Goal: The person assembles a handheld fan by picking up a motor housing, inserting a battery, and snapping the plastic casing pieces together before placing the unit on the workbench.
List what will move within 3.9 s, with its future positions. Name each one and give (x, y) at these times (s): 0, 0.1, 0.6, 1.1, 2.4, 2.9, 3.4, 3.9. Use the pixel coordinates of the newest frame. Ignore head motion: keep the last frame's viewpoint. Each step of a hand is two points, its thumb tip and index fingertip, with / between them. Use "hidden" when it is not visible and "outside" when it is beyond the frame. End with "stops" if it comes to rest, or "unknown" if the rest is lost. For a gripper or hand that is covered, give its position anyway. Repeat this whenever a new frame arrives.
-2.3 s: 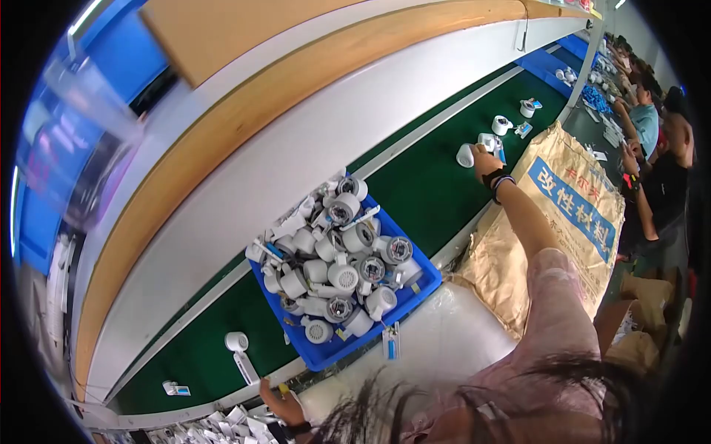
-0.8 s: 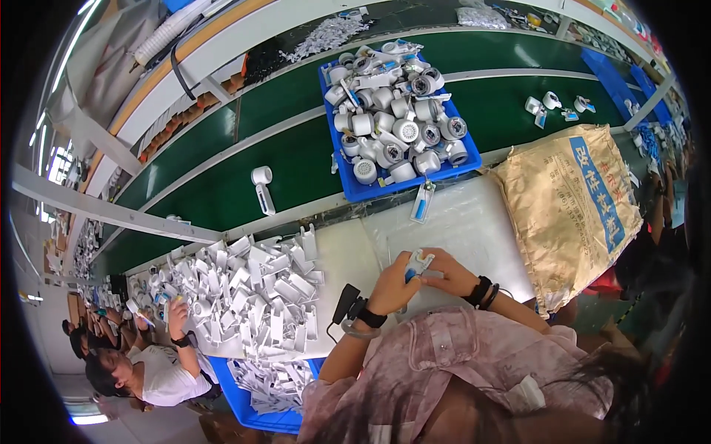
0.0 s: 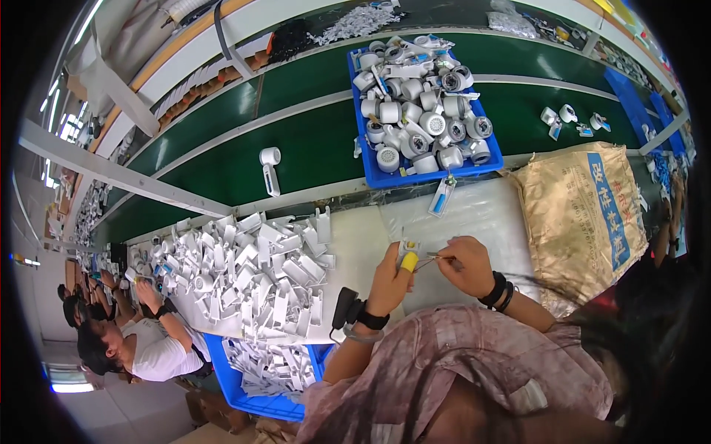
white fan assembly with blue battery: (411, 253) (413, 253) (425, 256) (428, 258) (426, 258) (355, 211) (282, 158) (282, 158)
white fan assembly with blue battery: (551, 121) (551, 121) (551, 121) (551, 121) (551, 121) (551, 121) (518, 122) (519, 129)
left hand: (410, 264)/(411, 249) (414, 263)/(416, 246) (421, 271)/(426, 250) (426, 274)/(429, 255) (425, 267)/(427, 257) (332, 201)/(340, 196) (313, 190)/(302, 179) (382, 216)/(384, 201)
right hand: (439, 265)/(440, 258) (439, 261)/(440, 253) (442, 266)/(441, 260) (440, 267)/(441, 260) (435, 266)/(436, 261) (492, 176)/(494, 161) (523, 126)/(516, 113) (524, 125)/(528, 119)

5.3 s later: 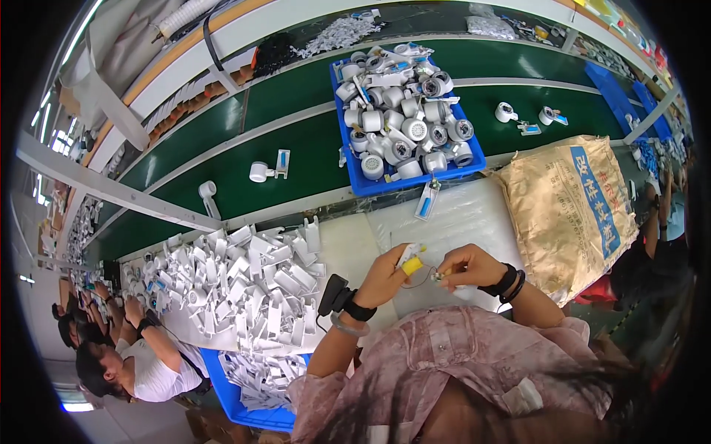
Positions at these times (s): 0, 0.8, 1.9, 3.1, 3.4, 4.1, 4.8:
white fan assembly with blue battery: (416, 262) (416, 257) (422, 259) (425, 261) (428, 258) (430, 263) (368, 233)
left hand: (413, 266)/(418, 251) (420, 274)/(419, 248) (424, 276)/(422, 252) (426, 275)/(425, 251) (429, 275)/(424, 249) (433, 278)/(430, 255) (344, 220)/(351, 215)
right hand: (444, 280)/(439, 280) (432, 266)/(431, 258) (433, 268)/(432, 261) (435, 269)/(434, 262) (434, 273)/(433, 266) (440, 277)/(439, 272) (459, 209)/(460, 200)

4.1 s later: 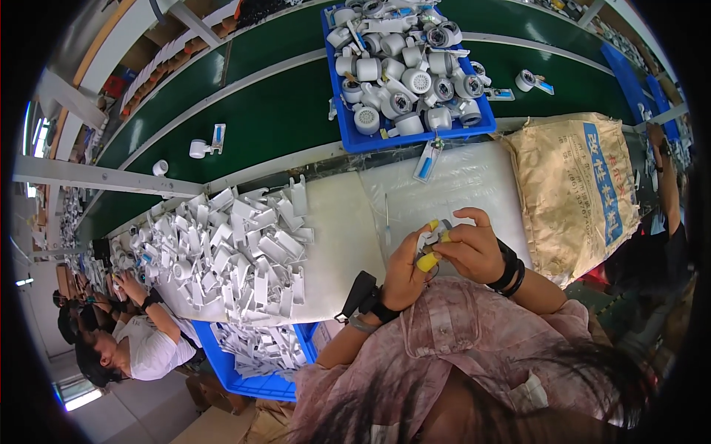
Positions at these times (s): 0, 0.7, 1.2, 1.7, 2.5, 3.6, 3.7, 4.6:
white fan assembly with blue battery: (432, 238) (360, 196) (260, 98) stops
white fan assembly with blue battery: (489, 85) (489, 85) (477, 81) (495, 74) (432, 225) (412, 230) (412, 230) (421, 232)
left hand: (433, 252)/(431, 226) (333, 182)/(342, 175) (287, 149)/(278, 140) (347, 189)/(347, 177) (426, 230)/(427, 211) (402, 223)/(408, 211) (401, 224)/(407, 211) (418, 251)/(420, 222)
right hand: (442, 253)/(442, 249) (466, 175)/(468, 165) (478, 94)/(483, 80) (485, 77)/(503, 64) (463, 198)/(457, 189) (441, 225)/(439, 216) (441, 225)/(439, 216) (433, 243)/(434, 236)

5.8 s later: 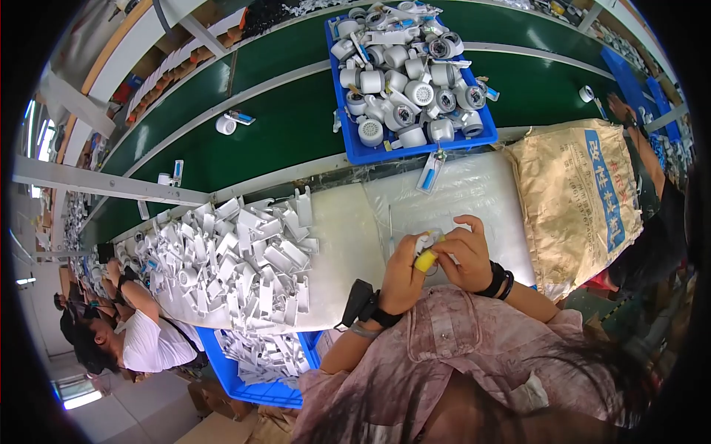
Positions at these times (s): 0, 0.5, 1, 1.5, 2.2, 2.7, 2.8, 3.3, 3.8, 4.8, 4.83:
white fan assembly with blue battery: (428, 244) (387, 206) (296, 132) (219, 166) stops
white fan assembly with blue battery: (487, 91) (487, 91) (483, 85) (491, 97) (449, 203) (427, 238) (429, 236) (438, 259) (407, 262) (423, 245) (423, 246)
left hand: (423, 259)/(425, 238) (345, 197)/(355, 188) (290, 159)/(282, 151) (358, 206)/(363, 191) (459, 245)/(444, 209) (425, 252)/(412, 210) (420, 243)/(414, 212) (418, 247)/(428, 247) (407, 250)/(415, 237) (421, 260)/(422, 227) (421, 260)/(422, 227)
right hand: (438, 253)/(437, 248) (472, 194)/(472, 186) (490, 92)/(482, 79) (502, 98)/(494, 88) (475, 205)/(464, 196) (445, 248)/(434, 235) (442, 248)/(435, 232) (447, 249)/(435, 242) (443, 258)/(439, 248) (436, 253)/(436, 247) (436, 253)/(436, 247)

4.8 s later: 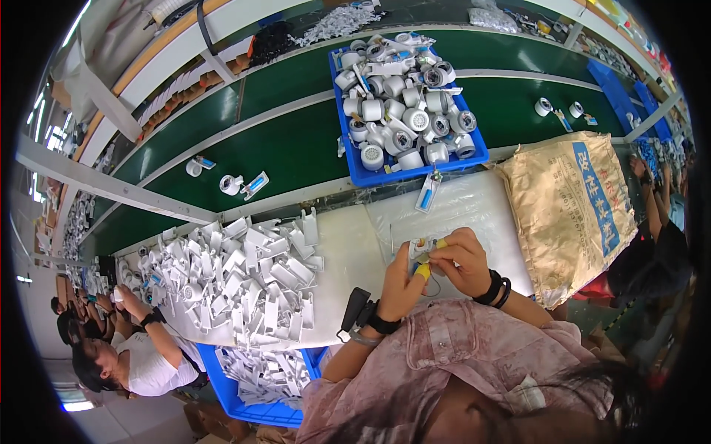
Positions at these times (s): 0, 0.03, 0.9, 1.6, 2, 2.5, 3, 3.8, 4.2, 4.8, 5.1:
white fan assembly with blue battery: (422, 254) (422, 254) (426, 255) (429, 255) (428, 258) (337, 217) (261, 151) stops
white fan assembly with blue battery: (550, 111) (550, 111) (550, 111) (550, 111) (550, 111) (550, 111) (525, 112) (508, 160) (456, 244) (442, 270) (430, 259)
left hand: (421, 270)/(421, 240) (421, 270)/(421, 241) (426, 270)/(424, 245) (428, 269)/(426, 247) (428, 265)/(429, 253) (325, 204)/(329, 196) (303, 203)/(294, 192) (447, 219)/(439, 186) (452, 260)/(442, 229) (434, 268)/(433, 240) (419, 263)/(420, 243)
right hand: (434, 263)/(434, 256) (435, 263)/(434, 256) (439, 260)/(439, 256) (442, 262)/(440, 256) (439, 269)/(439, 262) (480, 195)/(480, 183) (537, 125)/(536, 113) (513, 165)/(505, 165) (462, 246)/(454, 237) (462, 271)/(450, 271) (443, 269)/(443, 260)

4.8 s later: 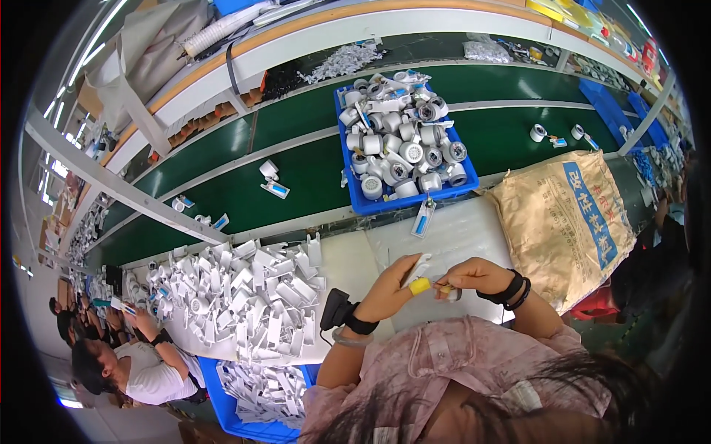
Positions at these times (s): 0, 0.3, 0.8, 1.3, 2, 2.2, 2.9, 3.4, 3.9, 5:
white fan assembly with blue battery: (427, 276) (416, 267) (414, 266) (418, 267) (420, 266) (421, 265) (421, 264) (363, 235) (292, 200) (298, 172)
white fan assembly with blue battery: (545, 135) (545, 135) (545, 135) (545, 135) (545, 135) (545, 135) (545, 135) (545, 135) (517, 144) (453, 235)
left hand: (425, 281)/(424, 257) (411, 278)/(412, 260) (412, 282)/(417, 265) (418, 287)/(421, 268) (420, 290)/(420, 268) (419, 291)/(422, 269) (423, 283)/(425, 272) (341, 230)/(344, 223) (300, 218)/(291, 212) (443, 263)/(432, 229)
right hand: (452, 285)/(441, 286) (435, 283)/(434, 275) (431, 278)/(430, 270) (431, 281)/(432, 275) (433, 281)/(432, 276) (432, 280)/(432, 274) (433, 283)/(432, 280) (470, 213)/(470, 204) (519, 148)/(517, 156) (449, 225)/(445, 230)

